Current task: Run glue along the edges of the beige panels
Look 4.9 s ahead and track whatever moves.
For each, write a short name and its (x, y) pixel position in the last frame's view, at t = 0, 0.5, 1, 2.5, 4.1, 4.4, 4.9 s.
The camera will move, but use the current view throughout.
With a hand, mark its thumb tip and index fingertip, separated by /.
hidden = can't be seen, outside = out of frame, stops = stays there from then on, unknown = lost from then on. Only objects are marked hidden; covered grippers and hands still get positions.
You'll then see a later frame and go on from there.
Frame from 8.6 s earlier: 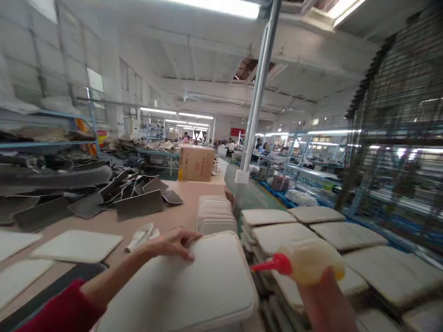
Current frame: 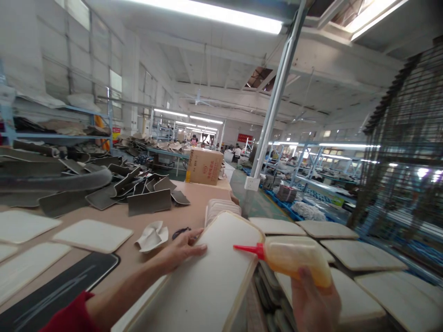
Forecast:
glue squeeze bottle with red nozzle: (291, 257) hidden hidden hidden (291, 279) (291, 256) (311, 271)
beige rounded panel: (206, 277) (204, 278) (201, 279) (193, 265) (199, 270) (211, 267) (231, 270)
left hand: (209, 247)/(212, 232) (208, 248)/(209, 230) (207, 245)/(211, 228) (192, 239)/(197, 218) (202, 232)/(201, 214) (214, 238)/(215, 221) (237, 241)/(238, 224)

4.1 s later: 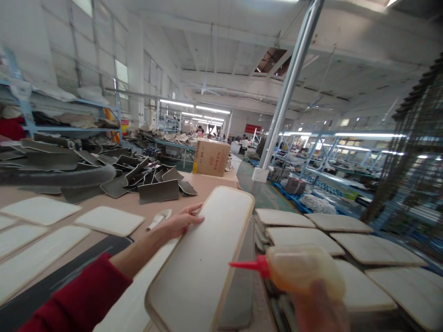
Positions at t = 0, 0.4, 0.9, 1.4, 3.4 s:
glue squeeze bottle with red nozzle: (299, 270) (300, 247) (321, 263) hidden hidden
beige rounded panel: (206, 256) (217, 255) (237, 258) outside hidden
left hand: (209, 221)/(207, 204) (220, 227)/(221, 211) (244, 231)/(244, 214) (367, 322)/(336, 271) unknown
right hand: (312, 280)/(306, 266) (308, 254)/(316, 243) (330, 274)/(351, 266) unknown

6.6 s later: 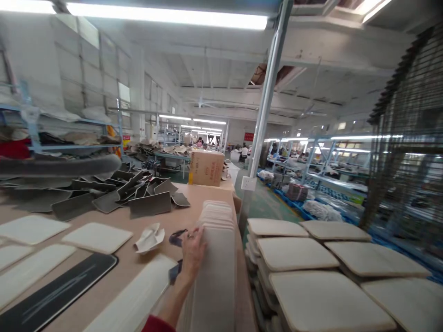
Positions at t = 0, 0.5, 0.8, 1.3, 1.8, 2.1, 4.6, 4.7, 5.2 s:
glue squeeze bottle with red nozzle: hidden hidden hidden (363, 289) (338, 295) (330, 297) hidden hidden hidden
beige rounded panel: (215, 279) (217, 271) (231, 279) (217, 316) outside outside (170, 319) (166, 316) (173, 304)
left hand: (203, 239)/(203, 225) (207, 249)/(207, 236) (215, 259)/(221, 253) (242, 307)/(258, 304) outside outside (202, 268)/(210, 273) (201, 265)/(210, 270) (191, 255)/(202, 254)

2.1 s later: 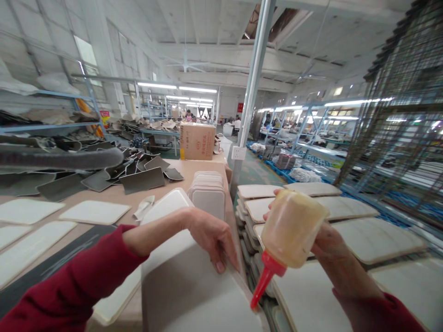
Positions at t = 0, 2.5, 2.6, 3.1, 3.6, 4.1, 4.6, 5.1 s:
glue squeeze bottle with red nozzle: (291, 231) hidden hidden hidden hidden (247, 225) (241, 230) (240, 235)
beige rounded panel: (188, 281) (160, 264) (157, 262) (165, 254) (165, 243) (157, 241) (160, 244) (159, 249)
left hand: (221, 278)/(243, 278) (186, 225)/(196, 228) (186, 223)/(195, 226) (179, 217)/(189, 216) (172, 211)/(175, 213) (164, 208)/(167, 211) (168, 210)/(170, 213) (168, 209)/(169, 213)

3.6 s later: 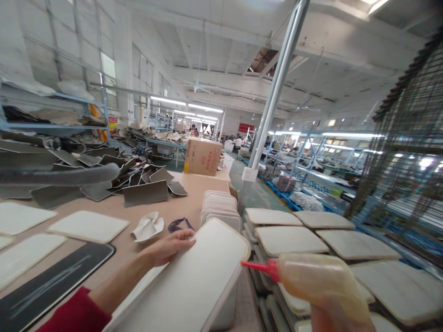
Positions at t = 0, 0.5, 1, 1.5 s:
glue squeeze bottle with red nozzle: hidden (296, 272) (288, 278) (287, 285)
beige rounded panel: (188, 284) (179, 279) (181, 284) (179, 291)
left hand: (198, 241)/(197, 241) (189, 236)/(188, 238) (192, 238)/(191, 241) (192, 237)/(190, 240)

